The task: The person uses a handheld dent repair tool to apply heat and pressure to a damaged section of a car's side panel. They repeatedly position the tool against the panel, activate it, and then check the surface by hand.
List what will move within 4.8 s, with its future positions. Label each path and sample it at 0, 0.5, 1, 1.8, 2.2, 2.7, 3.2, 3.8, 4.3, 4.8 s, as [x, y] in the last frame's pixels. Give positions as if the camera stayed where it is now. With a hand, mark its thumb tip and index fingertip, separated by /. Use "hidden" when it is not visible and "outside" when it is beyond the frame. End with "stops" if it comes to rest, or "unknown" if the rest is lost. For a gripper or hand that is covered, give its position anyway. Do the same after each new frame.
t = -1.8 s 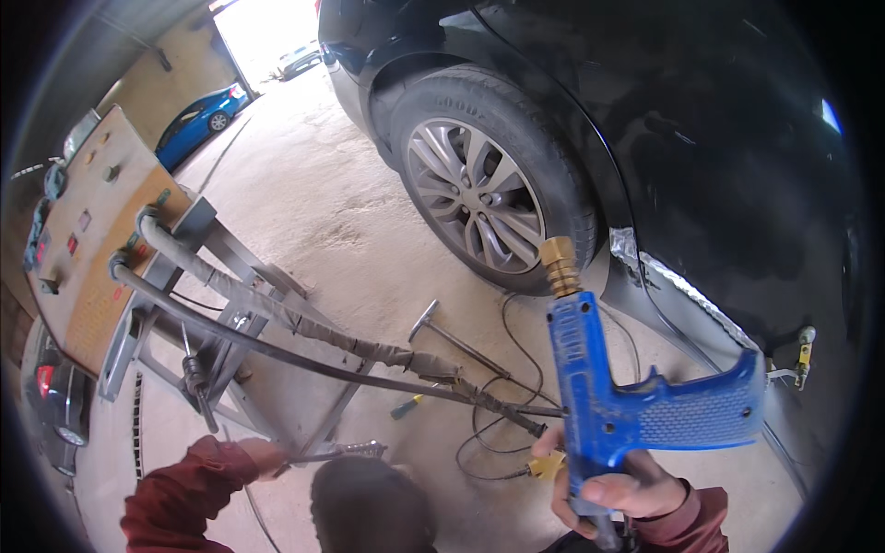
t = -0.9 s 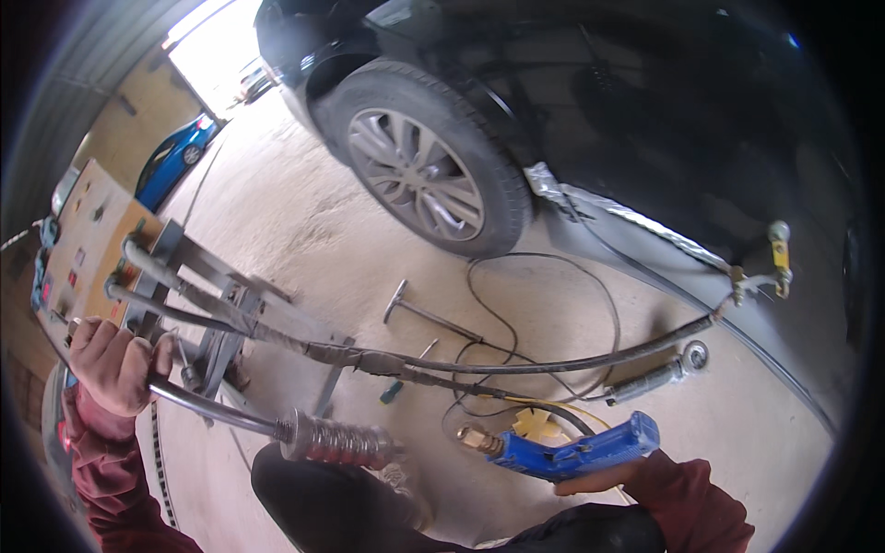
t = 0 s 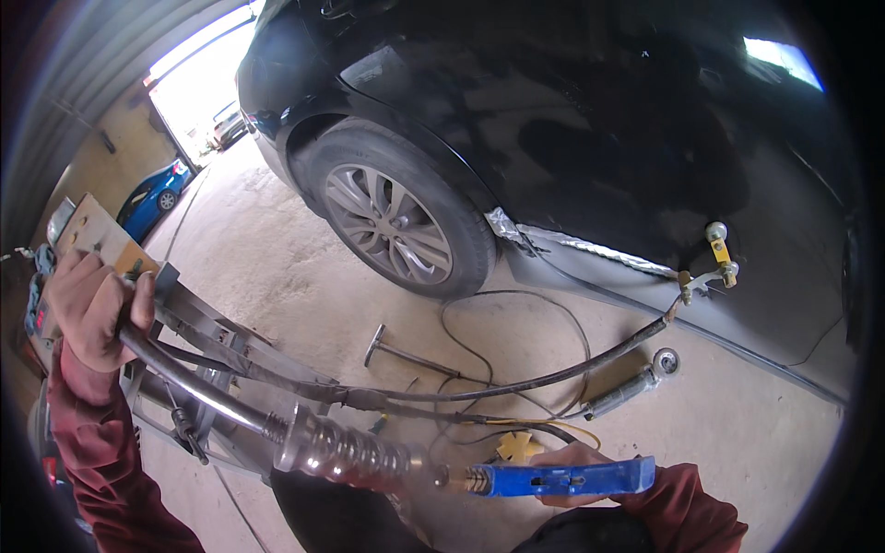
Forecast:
blue spot welding gun: [546, 481] [570, 459] [541, 415] [438, 431] [430, 427] [451, 405] [476, 395] [458, 398] [471, 401] hidden
steel slide hammer with brass tip: [249, 419] [256, 326] [339, 127] [382, 81] [529, 108] [577, 100] [574, 87] [569, 111] [612, 134] [603, 191]
left hand: [135, 273]/[113, 308] [159, 103]/[101, 140] [296, 259]/[280, 182] [443, 411]/[442, 387] [453, 420]/[442, 357] [495, 415]/[485, 354] [507, 412]/[504, 378] [485, 432]/[487, 342] [490, 447]/[500, 350] [494, 439]/[499, 392]
right hand: [545, 502]/[538, 491] [534, 488]/[523, 456] [504, 429]/[487, 410] [430, 333]/[412, 301] [406, 387]/[393, 344] [421, 386]/[422, 342] [430, 363]/[444, 341] [448, 375]/[457, 345] [475, 396]/[482, 363] [459, 375]/[464, 401]

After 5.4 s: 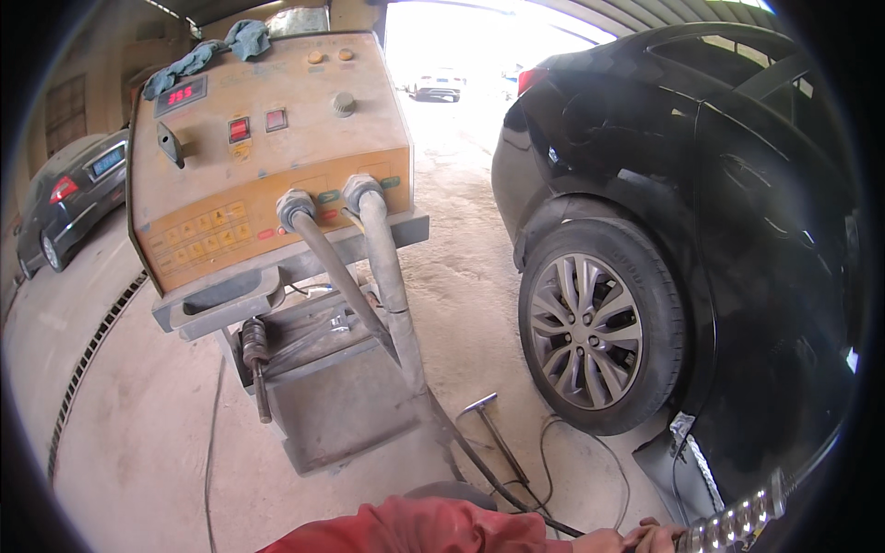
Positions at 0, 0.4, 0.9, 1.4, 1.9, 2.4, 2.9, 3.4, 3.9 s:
steel slide hammer with brass tip: [791, 489] [797, 481] [792, 446] [796, 461] hidden [799, 454] [790, 430] [778, 492] [678, 406]
right hand: [653, 537]/[645, 547] outside [652, 525]/[645, 545] [650, 529]/[642, 552] outside [644, 539]/outside [706, 538]/[684, 471] [797, 475]/[751, 512] [742, 437]/[680, 502]

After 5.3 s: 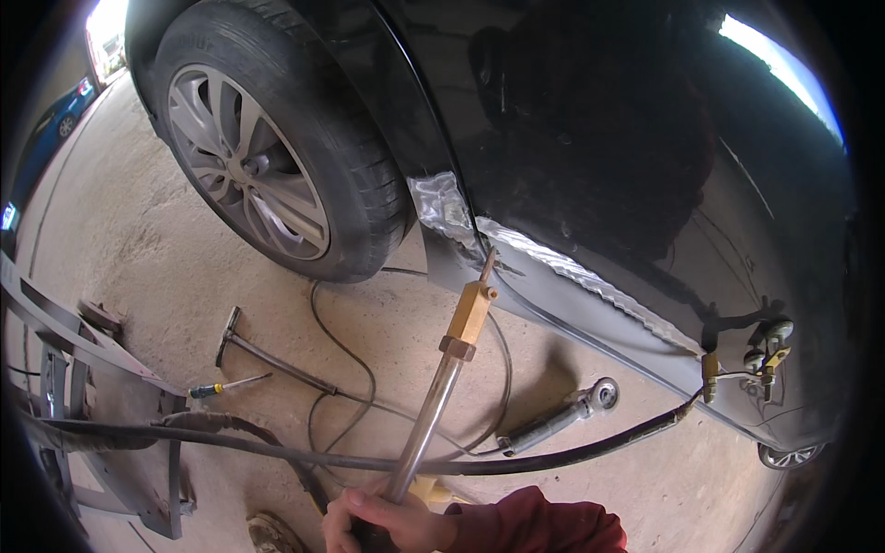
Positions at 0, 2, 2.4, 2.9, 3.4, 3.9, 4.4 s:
steel slide hammer with brass tip: [422, 435] [357, 446] [344, 447] [341, 446] [343, 451] [396, 453] [433, 449]
left hand: outside outside/[354, 548] outside/[351, 551] outside outside [363, 549]/[377, 544] [360, 550]/[375, 544]
right hand: [350, 486]/[348, 550] [684, 422]/[643, 401] [689, 429]/[653, 434] [692, 429]/[653, 436] [689, 428]/[655, 434] [696, 432]/[688, 415] outside/[344, 536]

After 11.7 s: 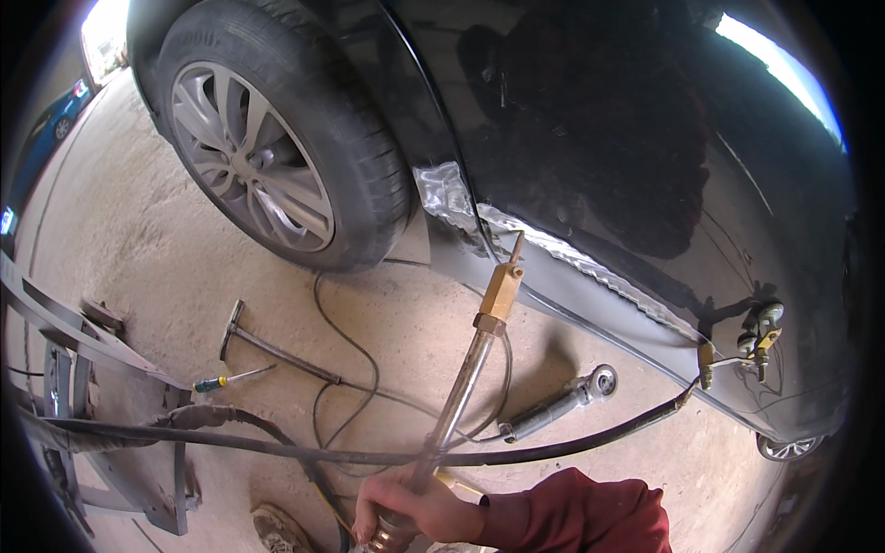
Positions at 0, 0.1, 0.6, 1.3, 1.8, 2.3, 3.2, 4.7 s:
steel slide hammer with brass tip: [445, 429] [445, 427] [445, 441] stops
right hand: [369, 475]/[373, 530] [388, 454]/[378, 513] [366, 538]/[406, 537] [357, 526]/[387, 531] [358, 524]/[394, 536] [364, 518]/[389, 527] [362, 521]/[377, 508] [365, 522]/[385, 523]

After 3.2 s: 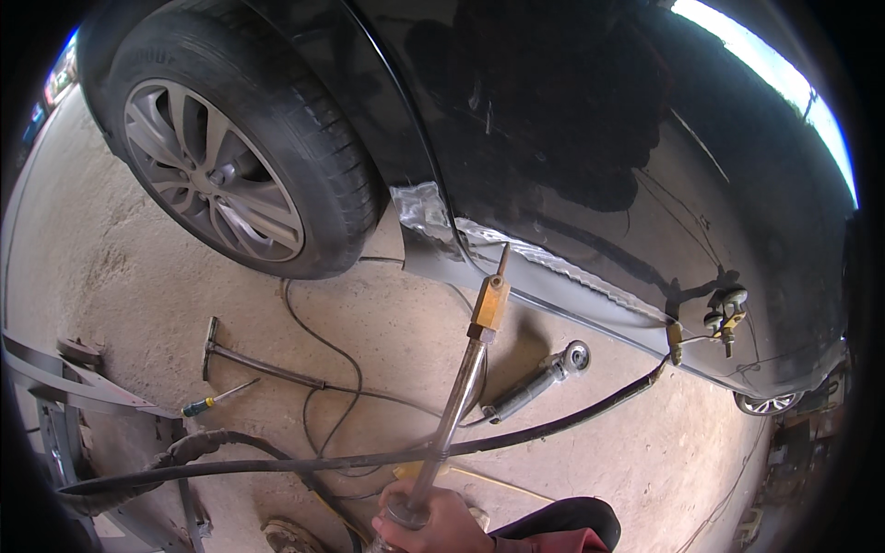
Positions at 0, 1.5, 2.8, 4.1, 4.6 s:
right hand: [379, 523]/[389, 507] [383, 523]/[401, 521] [391, 523]/[418, 527] [393, 537]/[390, 519] [387, 538]/[374, 521]

